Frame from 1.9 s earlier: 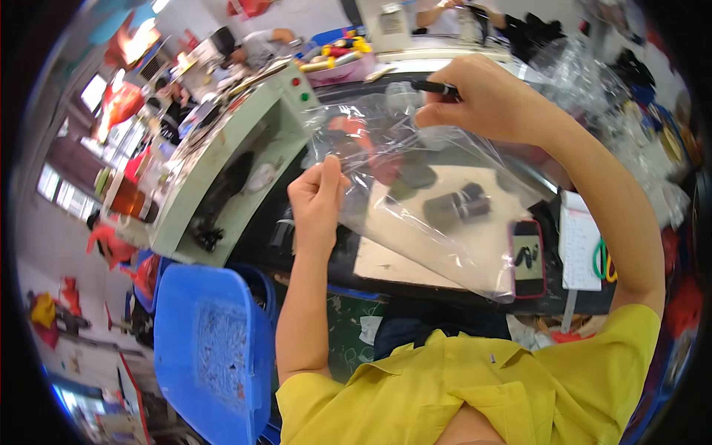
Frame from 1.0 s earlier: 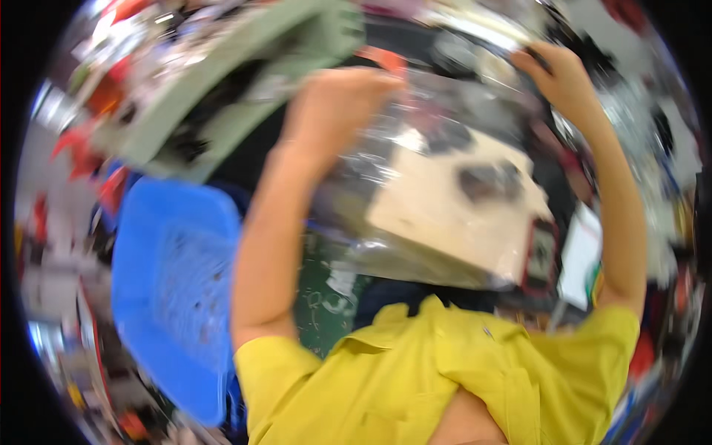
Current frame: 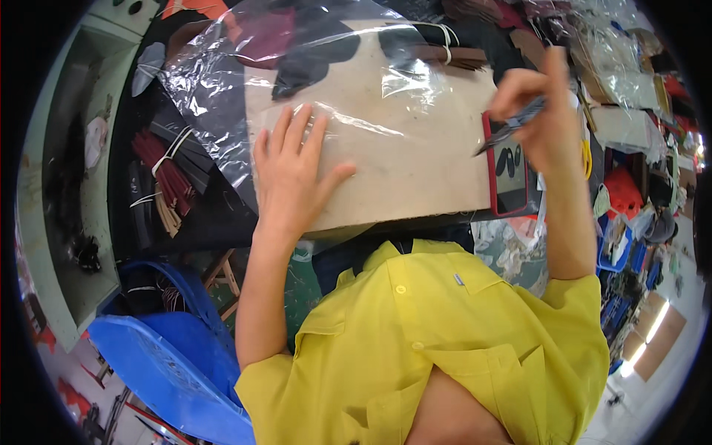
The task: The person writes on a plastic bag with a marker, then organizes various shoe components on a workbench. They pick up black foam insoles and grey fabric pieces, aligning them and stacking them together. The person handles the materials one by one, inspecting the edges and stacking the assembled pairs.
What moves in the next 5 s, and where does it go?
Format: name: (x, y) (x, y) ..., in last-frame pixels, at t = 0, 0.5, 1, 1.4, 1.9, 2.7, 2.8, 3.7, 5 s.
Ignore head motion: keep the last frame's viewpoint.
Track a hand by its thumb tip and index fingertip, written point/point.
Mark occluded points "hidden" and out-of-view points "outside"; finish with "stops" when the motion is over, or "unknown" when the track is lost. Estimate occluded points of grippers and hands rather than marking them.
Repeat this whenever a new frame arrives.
black marker: (512, 125) (391, 136) (394, 138) (399, 131) (414, 131) (414, 159) (409, 163) (392, 168) (358, 217)
left hand: (343, 164)/(323, 121) (348, 200)/(292, 138) unknown
right hand: (555, 51)/(502, 109) (357, 139)/(354, 139) (360, 142)/(357, 143) (367, 132)/(364, 135) (381, 131)/(379, 131) (380, 161)/(379, 157) (375, 162)/(375, 158) (360, 171)/(361, 167) (352, 204)/(360, 200)

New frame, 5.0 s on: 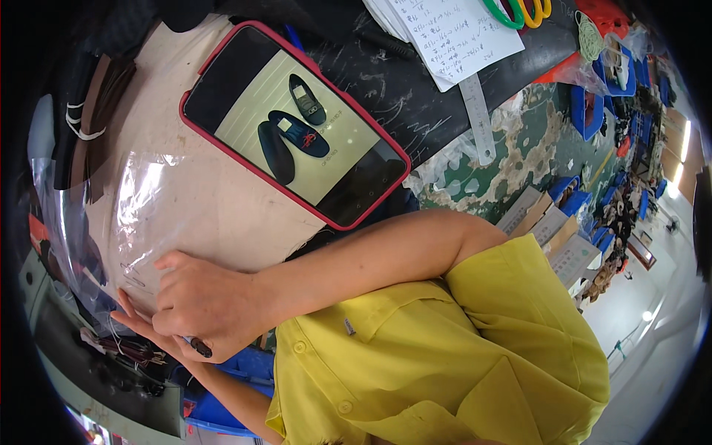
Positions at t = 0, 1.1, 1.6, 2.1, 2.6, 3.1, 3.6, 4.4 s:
black marker: (197, 345) (207, 319) (175, 282) (172, 286) (160, 261) (168, 269) (169, 264) (389, 103)
left hand: (158, 311)/(112, 311) (197, 288)/(122, 290) stops
right hand: (186, 338)/(188, 330) (178, 324)/(175, 320) (171, 287)/(166, 284) (168, 288)/(165, 287) (160, 266)/(156, 262) (166, 271)/(163, 269) (169, 267)/(166, 267) (314, 28)/(235, 16)

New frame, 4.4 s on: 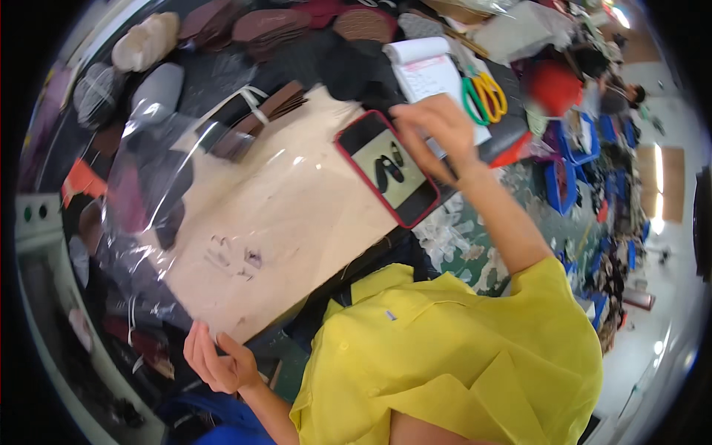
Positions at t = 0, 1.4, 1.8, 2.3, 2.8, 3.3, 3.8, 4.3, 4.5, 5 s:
clear plastic bag: (206, 222) (173, 264) (150, 254) (186, 300) (164, 303) (226, 213) (72, 244) hidden (66, 242) outside
black marker: (441, 156) hidden hidden hidden hidden hidden hidden hidden (407, 137) (407, 137)
tied bundle of brown and black strips: (250, 115) (250, 115) (250, 115) (227, 138) (265, 292) (171, 151) (149, 245) (113, 303) (194, 337) (258, 83)
left hand: (215, 328)/(196, 325) (115, 288)/(122, 297) (150, 366)/(110, 370) (144, 372)/(137, 367) (159, 301)/(133, 282) (361, 321)/(376, 311) unknown
right hand: (411, 125)/(400, 111) (140, 291)/(128, 271) (190, 408)/(172, 419) (253, 156)/(201, 126) (207, 280)/(185, 263) (168, 62)/(154, 79) (68, 129)/(96, 96) unknown

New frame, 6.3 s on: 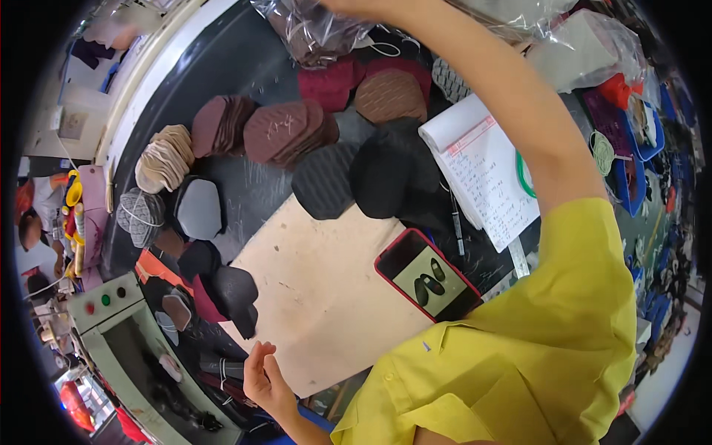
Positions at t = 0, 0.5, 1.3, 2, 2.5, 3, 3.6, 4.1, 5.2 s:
clear plastic bag: (311, 24) (312, 16) (313, 7) stops
black marker: (457, 226) (457, 226) (457, 226) (415, 271) (381, 342) (355, 371) (331, 317) (610, 131) hidden
black marker cap: hidden hidden hidden (452, 222) (427, 298) (369, 353) hidden hidden hidden
phone in red case: (428, 278) (428, 278) (550, 170) (577, 151) (577, 151) (577, 151) (577, 151) (577, 151) hidden
left hand: (266, 358)/(257, 343) (312, 355)/(305, 339) (418, 291)/(414, 279) (427, 289)/(414, 268) (382, 357)/(376, 343) (349, 381)/(344, 368) (338, 336)/(360, 315) (527, 81)/(531, 77) (211, 356)/(189, 366)
right hand: outside (403, 2)/outside (542, 201)/(576, 161) (447, 232)/(453, 216) (429, 308)/(415, 288) (370, 369)/(358, 360) (409, 362)/(390, 370) (636, 160)/(632, 147) unknown

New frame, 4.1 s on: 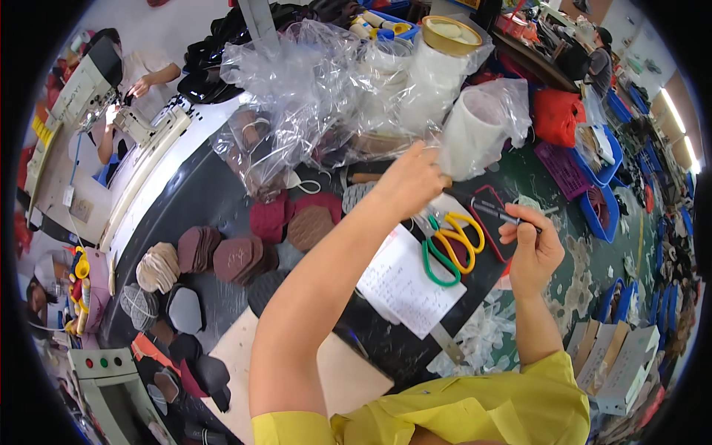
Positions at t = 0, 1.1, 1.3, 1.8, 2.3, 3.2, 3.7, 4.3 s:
bunch of black, tan and maroon strip bundles: outside outside (218, 442) (208, 441) hidden outside stops
left hand: (424, 185)/(430, 178) (193, 419)/(174, 424) outside outside unknown

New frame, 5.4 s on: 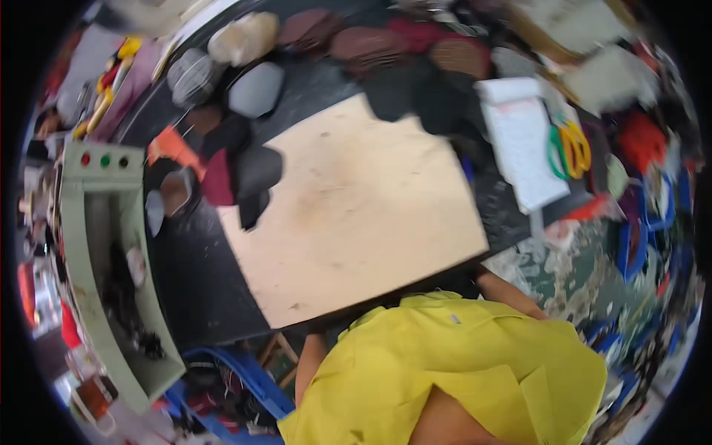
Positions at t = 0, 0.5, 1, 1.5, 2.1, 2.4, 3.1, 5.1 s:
black fabric piece stack: (441, 106) (441, 106) (441, 106) (419, 114) (363, 155) (357, 155) stops
small black fabric piece: hidden hidden (501, 148) (521, 121) stops
stack of dark grey foam pieces: (257, 169) (257, 169) (257, 169) (257, 169) (257, 169) (257, 171) (254, 226) (240, 109)
maroon and black fabric pieces: (217, 178) (217, 178) (217, 178) (217, 178) (221, 179) (219, 172) (217, 152) (217, 152)
left hand: (322, 300)/(324, 301) (321, 370)/(324, 365) (406, 142)/(399, 123) (402, 113)/(385, 87) (245, 184)/(221, 176) (236, 187)/(228, 182) (253, 234)/(249, 217) (89, 312)/(95, 262)
right hand: (443, 253)/(443, 252) (484, 258)/(486, 254) (514, 141)/(516, 137) (456, 161)/(447, 145) (403, 170)/(396, 153) (276, 204)/(263, 193) (262, 227)/(264, 217) (526, 133)/(472, 78)

